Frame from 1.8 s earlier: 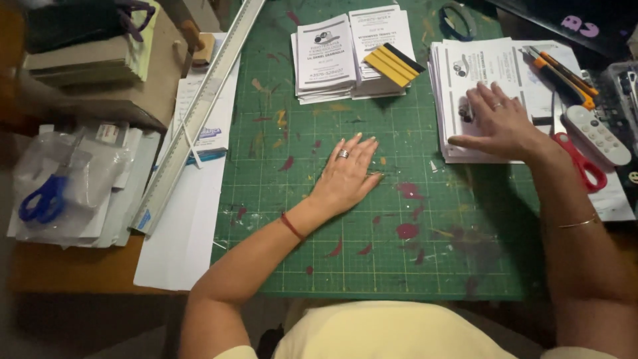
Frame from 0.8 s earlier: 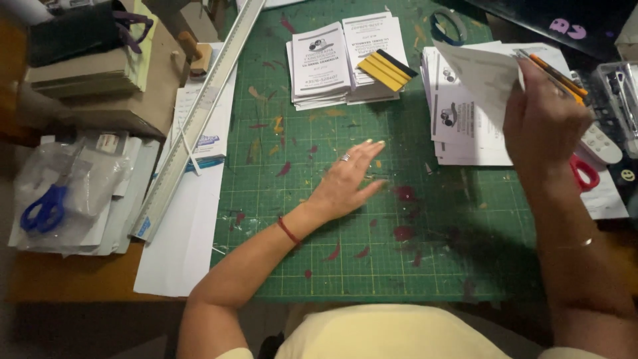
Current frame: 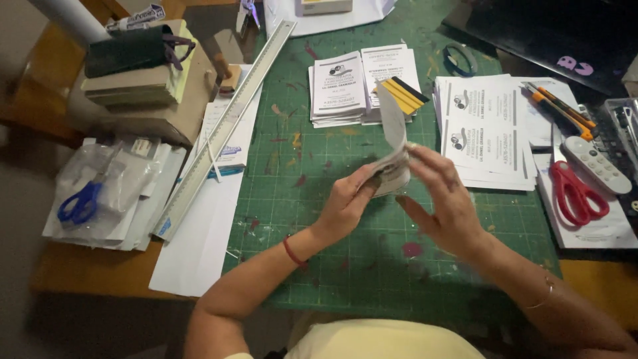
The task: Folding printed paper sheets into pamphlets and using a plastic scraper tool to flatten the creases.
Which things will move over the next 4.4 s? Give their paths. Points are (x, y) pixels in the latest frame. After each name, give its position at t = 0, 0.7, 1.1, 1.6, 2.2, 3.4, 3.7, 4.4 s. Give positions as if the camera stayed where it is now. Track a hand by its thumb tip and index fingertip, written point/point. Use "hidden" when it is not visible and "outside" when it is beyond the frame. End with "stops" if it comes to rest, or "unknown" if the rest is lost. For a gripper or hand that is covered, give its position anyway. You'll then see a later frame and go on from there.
printed white paper sheet: (393, 145) (396, 182) (390, 193) (392, 185) (392, 183) (387, 183) (388, 184) (391, 241)
left hand: (375, 181)/(390, 165) (373, 192)/(359, 163) (363, 190)/(366, 184) (361, 187)/(366, 181) (361, 188)/(369, 179) (360, 182)/(367, 173) (361, 184)/(369, 173) (341, 165)/(372, 171)
right hand: (404, 195)/(403, 160) (399, 202)/(407, 161) (399, 199)/(399, 187) (404, 194)/(402, 173) (403, 193)/(402, 169) (412, 182)/(406, 172) (413, 180)/(404, 171) (400, 203)/(394, 214)

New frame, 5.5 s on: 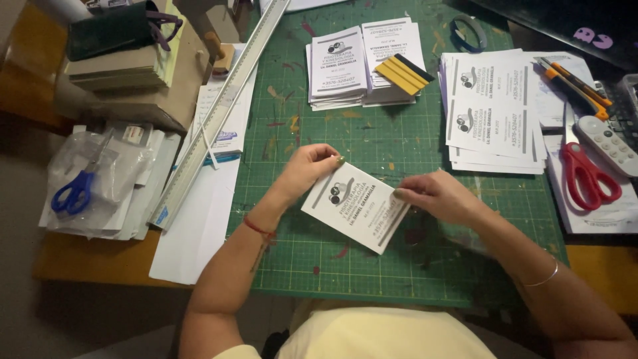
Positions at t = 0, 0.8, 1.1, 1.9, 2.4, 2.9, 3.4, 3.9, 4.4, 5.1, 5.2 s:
printed white paper sheet: (357, 206) (359, 183) stops
printed white paper sheet: (489, 106) (489, 106) (489, 106) (489, 106) (495, 105) (501, 90) (412, 169) (354, 203) (370, 205) (391, 185) (389, 183)
right hand: (396, 196)/(398, 207) (401, 178)/(417, 197) (409, 172)/(421, 189) (446, 141)/(458, 120) (458, 138)/(461, 134) (573, 91)/(565, 90) (471, 125)/(464, 134) (404, 197)/(383, 168) (371, 237)/(397, 155) (405, 187)/(433, 127) (403, 189)/(428, 128)

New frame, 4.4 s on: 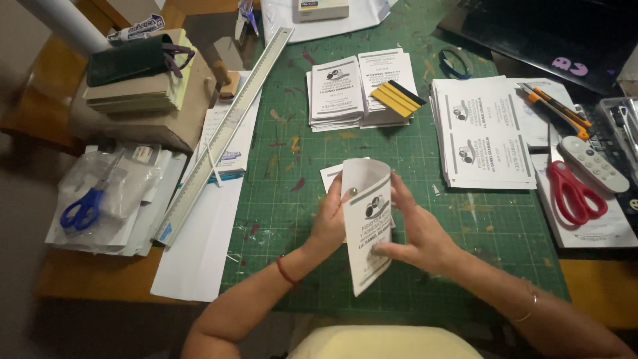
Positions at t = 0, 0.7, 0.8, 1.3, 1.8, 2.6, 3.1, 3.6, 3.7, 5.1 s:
printed white paper sheet: (332, 177) (332, 177) (332, 177) (356, 197) (356, 194) (338, 181) (335, 179) stops
printed white paper sheet: (368, 221) (388, 203) (386, 200) (435, 148) (431, 150) (408, 166) (416, 159) (407, 171) (408, 170) (401, 182)
left hand: (358, 193)/(358, 168) (371, 200)/(373, 187) (366, 196)/(370, 186) (378, 227)/(379, 184) (372, 232)/(392, 215) (360, 191)/(352, 178) (362, 216)/(367, 199) (360, 187)/(362, 164) (366, 190)/(372, 172) (368, 187)/(377, 186)
right hand: (370, 252)/(393, 174) (402, 205)/(426, 147) (399, 206)/(421, 149) (442, 160)/(451, 144) (437, 162)/(450, 142) (421, 175)/(418, 156) (429, 169)/(429, 145) (417, 180)/(415, 161) (415, 182)/(413, 164) (423, 184)/(415, 165)

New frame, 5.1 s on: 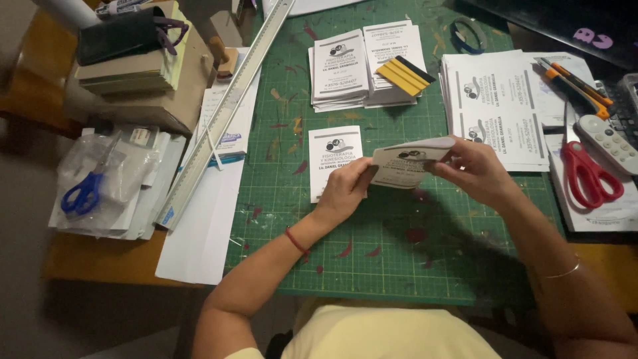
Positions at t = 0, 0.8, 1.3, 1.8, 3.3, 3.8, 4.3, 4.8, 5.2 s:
printed white paper sheet: (409, 164) (408, 163) (397, 163) (403, 182) (380, 199) (369, 147) (320, 132) (337, 163) (339, 164)
left hand: (374, 170)/(383, 169) (375, 169)/(381, 170) (371, 163)/(378, 167) (357, 163)/(377, 176) (326, 149)/(333, 152) (356, 161)/(354, 149) (302, 135)/(301, 124) (315, 161)/(305, 123) (331, 160)/(312, 129)
right hand: (431, 166)/(424, 146) (428, 165)/(426, 151) (426, 160)/(420, 156) (438, 160)/(427, 167) (425, 184)/(418, 190) (419, 172)/(405, 164) (464, 136)/(456, 117) (482, 132)/(486, 111) (463, 165)/(479, 123)

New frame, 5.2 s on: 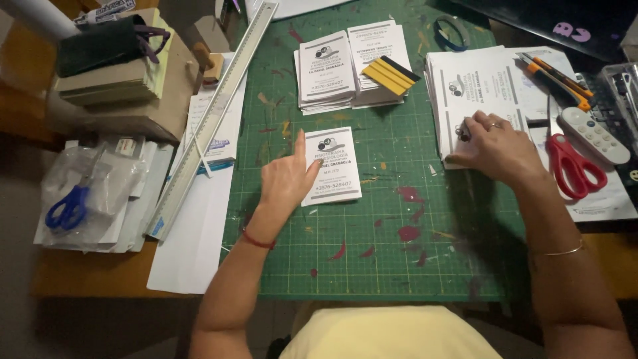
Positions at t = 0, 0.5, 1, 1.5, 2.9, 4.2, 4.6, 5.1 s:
printed white paper sheet: (478, 105) (477, 106) (478, 106) (491, 85) (389, 161) (387, 180) (397, 172) (394, 172)
left hand: (320, 162)/(300, 132) (322, 163)/(308, 132) (324, 164)/(311, 134) (329, 161)/(322, 133) (363, 191)/(365, 163) (365, 187)/(367, 158) (366, 189)/(380, 174) (361, 180)/(366, 176)
right hand: (451, 161)/(464, 119) (460, 170)/(462, 126) (458, 167)/(457, 127) (522, 87)/(531, 76) (411, 157)/(399, 140) (401, 172)/(394, 138) (406, 166)/(408, 154) (405, 170)/(405, 161)

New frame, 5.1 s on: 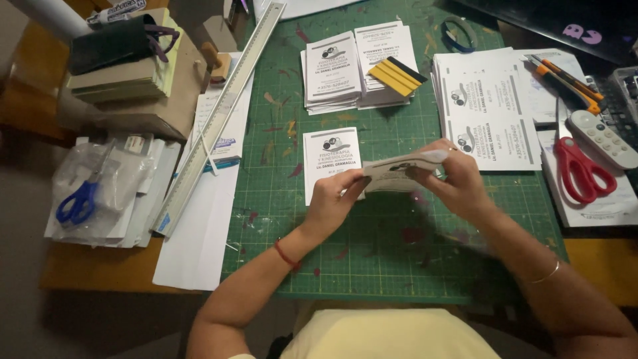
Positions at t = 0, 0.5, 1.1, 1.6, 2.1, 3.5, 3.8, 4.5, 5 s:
printed white paper sheet: (401, 173) (410, 167) (402, 166) (392, 162) (399, 213) (380, 218) (368, 205) (369, 145) (324, 138)
left hand: (367, 181)/(372, 177) (377, 177)/(385, 171) (370, 171)/(374, 168) (368, 167)/(373, 165) (350, 165)/(366, 152) (353, 183)/(354, 179) (344, 170)/(345, 163) (348, 163)/(345, 145) (302, 140)/(299, 121)
right hand: (412, 172)/(412, 162) (421, 169)/(418, 163) (422, 171)/(418, 161) (430, 158)/(421, 154) (423, 182)/(415, 188) (411, 194)/(407, 200) (414, 188)/(408, 194) (426, 167)/(413, 161) (421, 171)/(406, 158)

